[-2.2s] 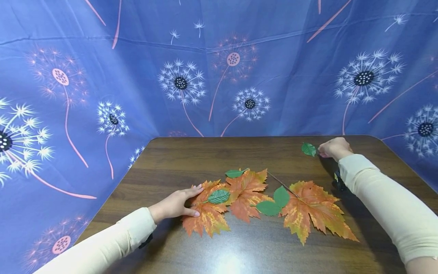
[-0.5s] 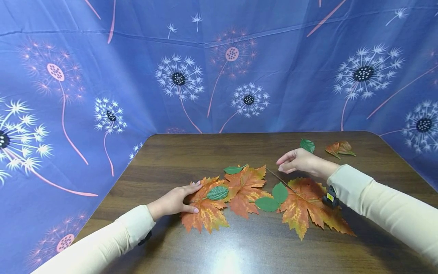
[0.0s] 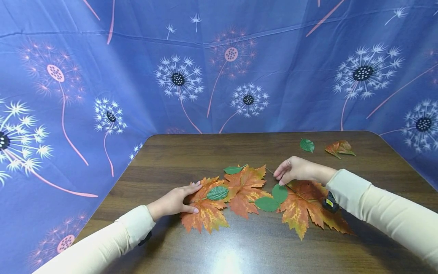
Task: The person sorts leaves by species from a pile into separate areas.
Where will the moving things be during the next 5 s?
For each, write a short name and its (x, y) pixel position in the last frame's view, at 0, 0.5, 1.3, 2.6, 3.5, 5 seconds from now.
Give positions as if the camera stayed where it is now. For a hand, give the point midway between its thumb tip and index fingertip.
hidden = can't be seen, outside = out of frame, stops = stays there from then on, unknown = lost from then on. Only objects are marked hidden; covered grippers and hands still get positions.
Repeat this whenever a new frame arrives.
green oval leaf: (280, 193) (279, 194) (273, 192) (272, 174) (281, 160) (293, 148)
right hand: (282, 182) (283, 190) (284, 189) (285, 177) (294, 164) (307, 151)

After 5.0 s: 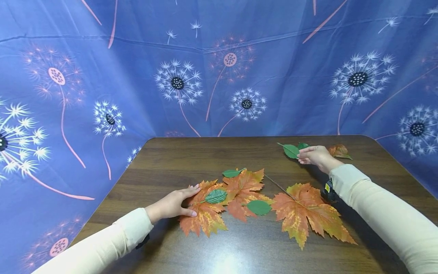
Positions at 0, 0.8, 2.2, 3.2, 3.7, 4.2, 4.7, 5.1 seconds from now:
right hand: (304, 155) (305, 152) (310, 151) (304, 153) (299, 154) (293, 156) (281, 161) (271, 172)

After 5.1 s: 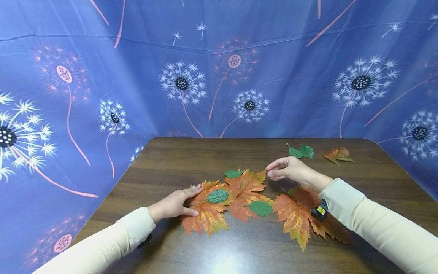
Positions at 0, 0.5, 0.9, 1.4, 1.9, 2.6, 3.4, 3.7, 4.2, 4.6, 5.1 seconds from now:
green oval leaf: (261, 208) (261, 208) (260, 208) (261, 210) (262, 211) (260, 203) (257, 195) (257, 189) (260, 178) (264, 172) (271, 168)
right hand: (273, 173) (265, 191) (263, 205) (266, 211) (266, 210) (264, 202) (264, 192) (266, 186) (270, 176) (275, 171) (281, 168)

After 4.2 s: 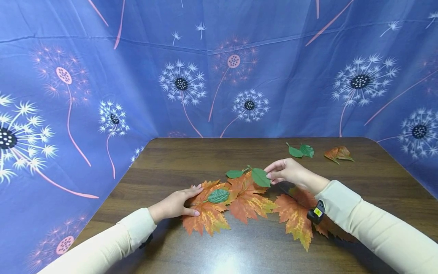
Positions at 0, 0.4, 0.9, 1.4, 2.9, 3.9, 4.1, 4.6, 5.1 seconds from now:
green oval leaf: (261, 177) (265, 172) (271, 167) (274, 167) (279, 146) (285, 150) stops
right hand: (270, 176) (275, 171) (281, 167) (285, 166) (291, 147) (298, 149) (300, 148) (300, 146) (291, 145)

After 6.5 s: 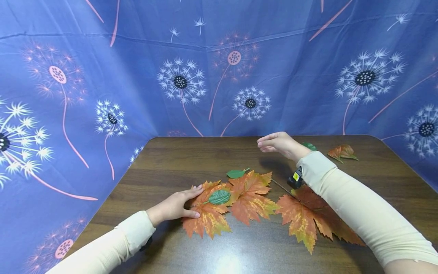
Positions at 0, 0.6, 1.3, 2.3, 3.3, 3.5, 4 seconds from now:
green oval leaf: (235, 174) (235, 174) (235, 174) (234, 171) (236, 170) (236, 169) (239, 164)
right hand: (263, 143) (250, 155) (244, 168) (244, 172) (246, 169) (246, 168) (251, 165)

